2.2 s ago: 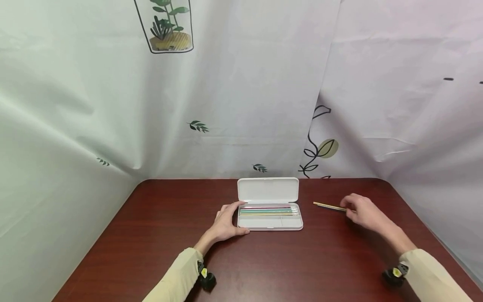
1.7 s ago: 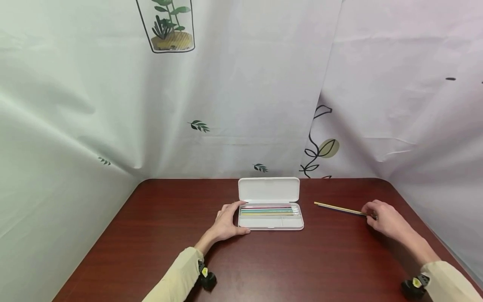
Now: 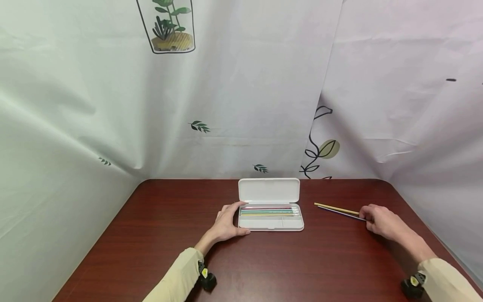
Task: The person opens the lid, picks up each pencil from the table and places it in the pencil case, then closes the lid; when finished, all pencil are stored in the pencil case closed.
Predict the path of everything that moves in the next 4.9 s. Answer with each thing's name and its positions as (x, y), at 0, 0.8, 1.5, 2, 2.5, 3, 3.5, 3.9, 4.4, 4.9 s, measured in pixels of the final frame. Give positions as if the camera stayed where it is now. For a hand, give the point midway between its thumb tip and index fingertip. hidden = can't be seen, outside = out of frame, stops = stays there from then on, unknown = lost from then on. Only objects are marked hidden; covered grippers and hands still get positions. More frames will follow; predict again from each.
dark blue pencil: (346, 215) (341, 212) (324, 210) (306, 209) (293, 208) (281, 206) (273, 207) (267, 208) stops
right hand: (366, 225) (360, 223) (343, 218) (324, 215) (312, 212) (300, 210) (288, 210) (283, 209) (281, 209) (295, 202)

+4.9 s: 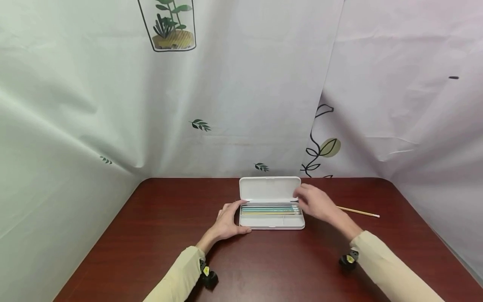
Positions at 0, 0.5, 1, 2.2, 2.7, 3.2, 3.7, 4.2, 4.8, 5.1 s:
yellow pencil: (347, 210) (347, 210) (347, 209) (347, 209) (347, 209) (346, 208) (339, 206) (331, 205) (303, 204) (294, 202)
right hand: (296, 201) (351, 209) (365, 215) (364, 217) (364, 219) (363, 218) (358, 214) (347, 213) (322, 210) (312, 207)

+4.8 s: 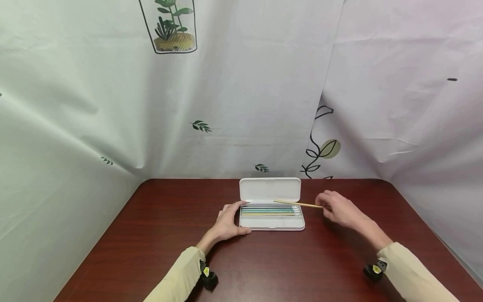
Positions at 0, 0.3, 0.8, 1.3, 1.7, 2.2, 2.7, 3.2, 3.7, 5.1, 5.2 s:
yellow pencil: (303, 205) (294, 203) (282, 203) (274, 205) (269, 205) stops
right hand: (322, 211) (312, 208) (300, 207) (292, 208) (288, 206) (284, 206) (286, 202) (305, 189) (303, 180) (293, 181) (293, 182)

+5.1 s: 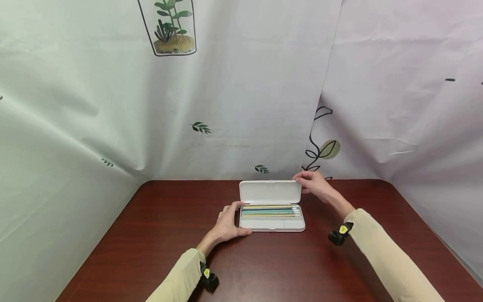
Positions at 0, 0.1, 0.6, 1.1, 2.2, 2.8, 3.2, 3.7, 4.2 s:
white pencil case: (272, 206) (272, 207) (272, 210) (271, 214) stops
right hand: (293, 182) (293, 183) (295, 191) (298, 200) (299, 212) (300, 216) (299, 220) (298, 224) (298, 226)

